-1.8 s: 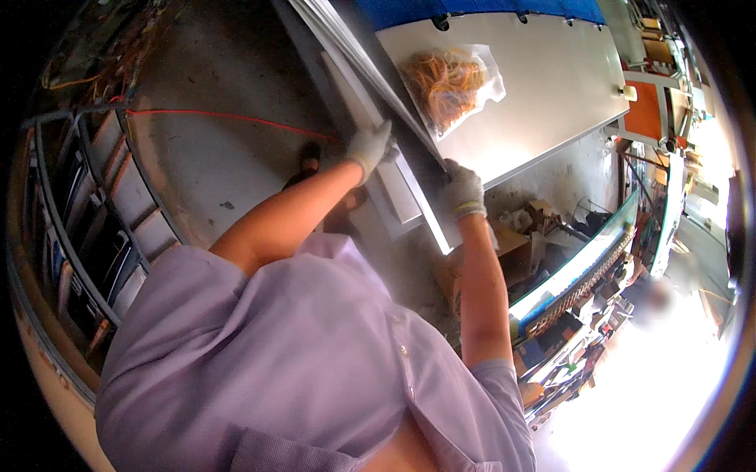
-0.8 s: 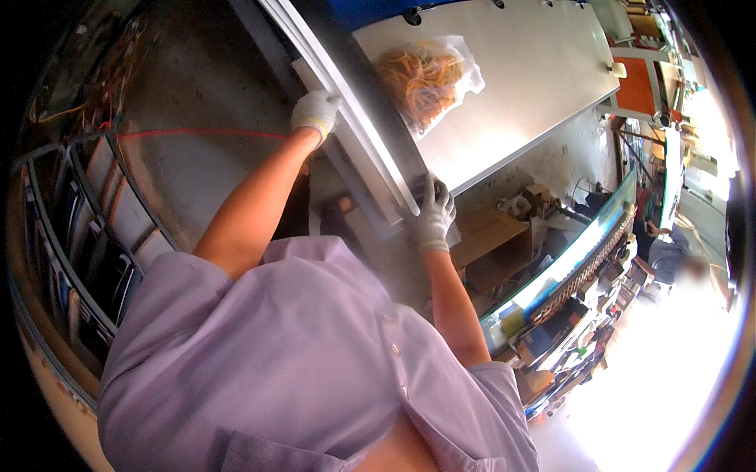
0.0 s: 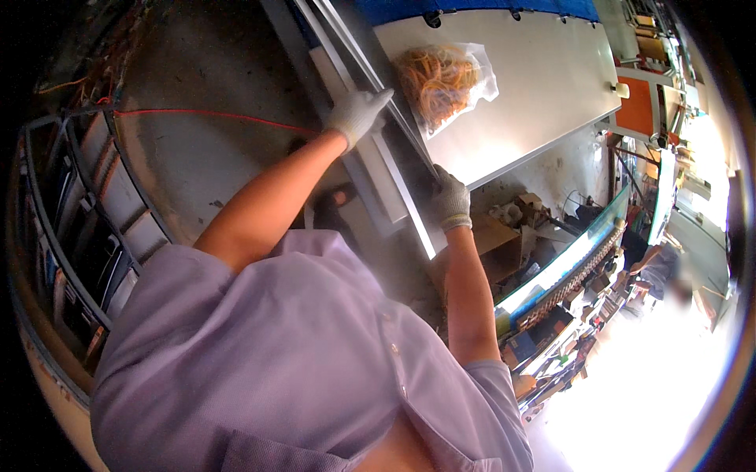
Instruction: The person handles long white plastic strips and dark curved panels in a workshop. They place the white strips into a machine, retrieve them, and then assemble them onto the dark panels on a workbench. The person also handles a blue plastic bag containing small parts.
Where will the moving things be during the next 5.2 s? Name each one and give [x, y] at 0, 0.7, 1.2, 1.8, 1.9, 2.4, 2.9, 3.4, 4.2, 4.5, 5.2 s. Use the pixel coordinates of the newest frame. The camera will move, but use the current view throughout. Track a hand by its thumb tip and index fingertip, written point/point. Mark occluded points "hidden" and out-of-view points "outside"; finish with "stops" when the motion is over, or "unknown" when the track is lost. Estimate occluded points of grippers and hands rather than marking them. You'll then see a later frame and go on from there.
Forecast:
bunch of long white and black strips: [376, 100] [361, 104] [366, 99] [371, 57] [360, 57] [359, 58] [346, 54] [361, 41] [326, 83] stops
stack of dark curved panels: hidden hidden hidden hidden hidden hidden hidden hidden [179, 323] [189, 325] [211, 311]
left hand: [390, 87]/[381, 116] [343, 85]/[330, 101] [388, 133]/[365, 122] [334, 34]/[377, 40] [339, 32]/[373, 40] [333, 22]/[362, 19] [264, 89]/[279, 84] [240, 263]/[238, 266] [177, 313]/[183, 317] [186, 317]/[192, 316] [213, 339]/[218, 325]
right hand: [438, 185]/[436, 165] [403, 217]/[444, 183] [416, 221]/[439, 183] [421, 260]/[435, 210] [415, 256]/[428, 208] [402, 237]/[434, 193] [395, 188]/[433, 156] [409, 167]/[443, 138] [345, 275]/[340, 256] [304, 292]/[297, 274] [241, 337]/[219, 324]

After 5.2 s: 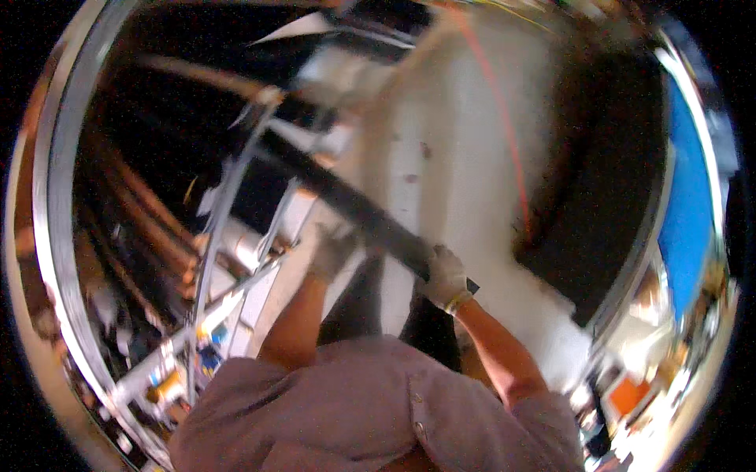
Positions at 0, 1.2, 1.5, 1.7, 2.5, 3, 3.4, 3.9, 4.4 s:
bunch of long white and black strips: [606, 218] [606, 218] [606, 218] [606, 218] [606, 218] [606, 227] [605, 204] [618, 212] [625, 210]
stack of dark curved panels: [348, 203] [653, 203] [651, 213] [644, 225] [638, 250] [646, 233] stops
clear bag of rubber bands: [647, 301] [640, 293] [655, 285] stops
yellow rubber band: hidden hidden hidden [627, 320] [621, 343] [618, 308] hidden hidden hidden
left hand: [335, 227]/[351, 225] [684, 191]/[685, 208] [681, 197]/[681, 212] [666, 204]/[662, 210] [652, 218]/[661, 234] [657, 209]/[669, 201] [648, 196]/[640, 192] [657, 209]/[649, 210] [663, 203]/[660, 216]
right hand: [426, 278]/[422, 239] [624, 289]/[627, 288] [646, 300]/[647, 299] [627, 307]/[625, 314] [620, 350]/[621, 349] [610, 286]/[624, 303] [595, 290]/[617, 296] [601, 294]/[615, 293] [602, 295]/[614, 286]

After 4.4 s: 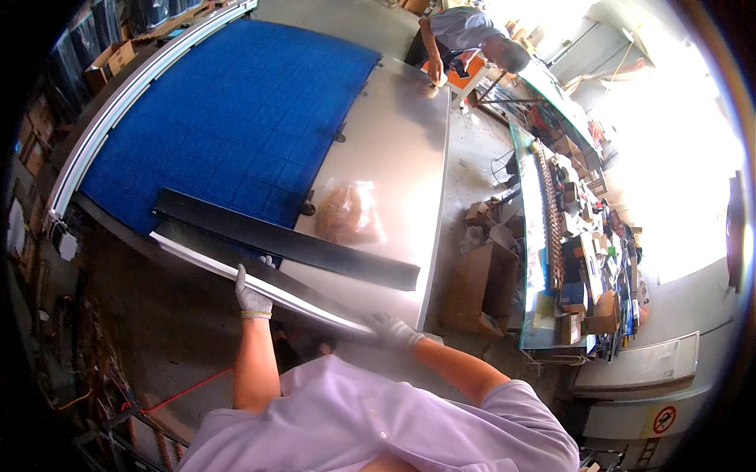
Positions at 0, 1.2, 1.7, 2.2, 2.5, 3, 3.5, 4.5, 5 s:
bunch of long white and black strips: [269, 283] [296, 63] [279, 91] [232, 258] [267, 303] [272, 292] [276, 299] [276, 299] [281, 304]
left hand: [239, 265]/[257, 257] [625, 209]/[632, 98] [568, 236]/[621, 148] [84, 180]/[115, 120] [162, 253]/[174, 237] [176, 263]/[158, 263] [264, 252]/[265, 225] [237, 290]/[258, 253] [217, 275]/[230, 236]
right hand: [377, 337]/[364, 314] [329, 294]/[362, 251] [329, 298]/[360, 257] [351, 309]/[368, 276] [350, 338]/[362, 295] [342, 315]/[352, 279] [361, 277]/[360, 265] [360, 318]/[366, 284] [361, 318]/[364, 286]

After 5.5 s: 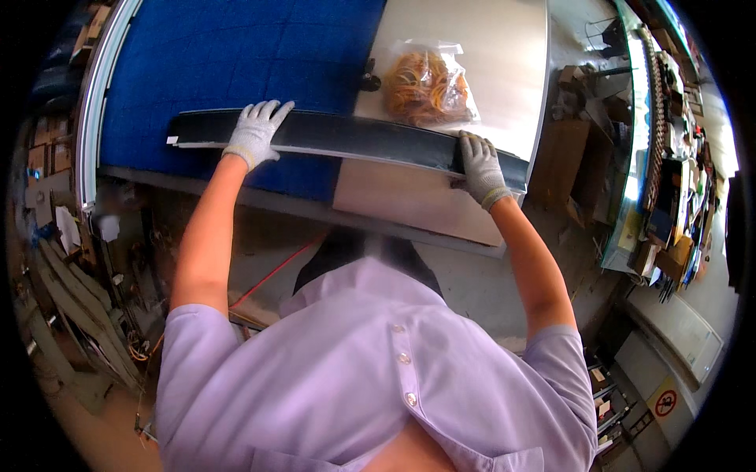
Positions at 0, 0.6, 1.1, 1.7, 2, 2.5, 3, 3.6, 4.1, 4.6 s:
bunch of long white and black strips: [348, 151] [339, 187] [328, 181] [340, 186] [362, 193] [372, 194] [396, 191] [412, 198] [406, 205] [397, 198]
stack of dark curved panels: [348, 135] [337, 175] [325, 167] [338, 173] [367, 180] [378, 184] [405, 181] [421, 190] [419, 196] [406, 182]
yellow rubber band: hidden hidden hidden hidden hidden [494, 184] [536, 242] [529, 216] [520, 222] [518, 222]
left hand: [275, 153]/[291, 101] [296, 191]/[297, 140] [203, 158]/[189, 150] [205, 156]/[181, 149] [349, 206]/[370, 157] [446, 204]/[475, 178] [454, 209]/[484, 171] [455, 216]/[490, 177] [449, 220]/[489, 184] [446, 204]/[486, 165]
right hand: [455, 183]/[466, 129] [473, 222]/[481, 179] [531, 207]/[524, 213] [495, 209]/[530, 177] [475, 221]/[486, 176] [477, 214]/[486, 178] [543, 245]/[546, 238] [550, 217]/[540, 210] [581, 193]/[547, 195] [567, 243]/[528, 227]

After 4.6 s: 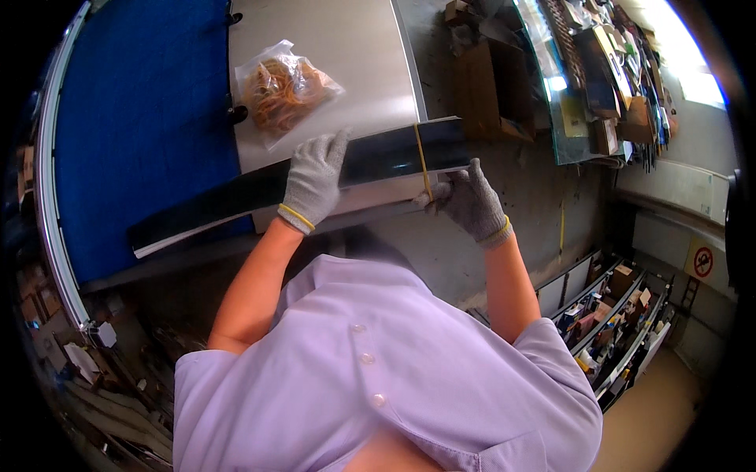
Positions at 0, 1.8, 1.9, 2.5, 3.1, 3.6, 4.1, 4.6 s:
bunch of long white and black strips: [295, 198] [332, 307] [374, 328] [451, 356] [434, 386] [439, 385] [437, 389] [437, 391]
stack of dark curved panels: [293, 181] [324, 301] [364, 325] [446, 358] [432, 387] [437, 387] [434, 391] [435, 393]
yellow rubber band: [423, 162] hidden hidden hidden hidden [435, 372] [433, 376] [434, 378]
left hand: [340, 181]/[346, 127] [303, 329]/[298, 307] [354, 345]/[345, 327] [444, 365]/[436, 361] [479, 342]/[474, 338] [474, 340]/[469, 335] [486, 333]/[482, 327] [484, 334]/[480, 330]
right hand: [478, 154]/[430, 160] [474, 200]/[453, 175] [465, 212]/[433, 199] [460, 308]/[436, 329] [439, 380]/[428, 381] [442, 364]/[437, 358] [435, 375]/[430, 374] [436, 375]/[430, 373]

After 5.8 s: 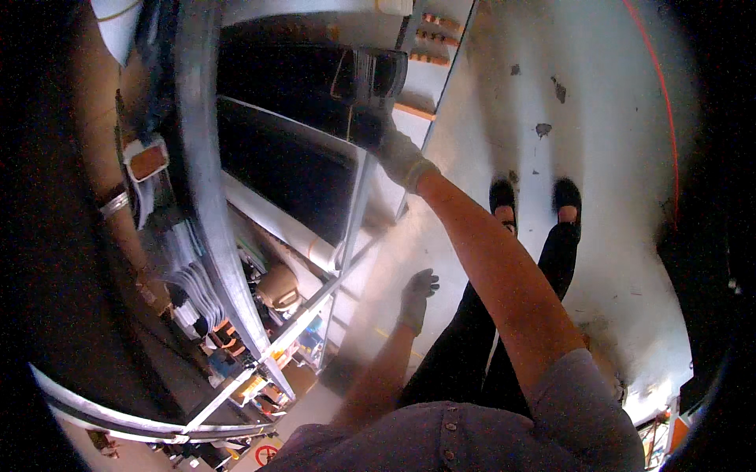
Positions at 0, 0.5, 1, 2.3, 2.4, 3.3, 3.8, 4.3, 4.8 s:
left hand: [426, 276]/[432, 270] [445, 266]/[447, 253] [466, 293]/[438, 285] [562, 89]/[538, 105] [566, 52]/[546, 72] unknown
right hand: [368, 141]/[377, 116] [616, 273]/[627, 265] [627, 363]/[627, 364] unknown

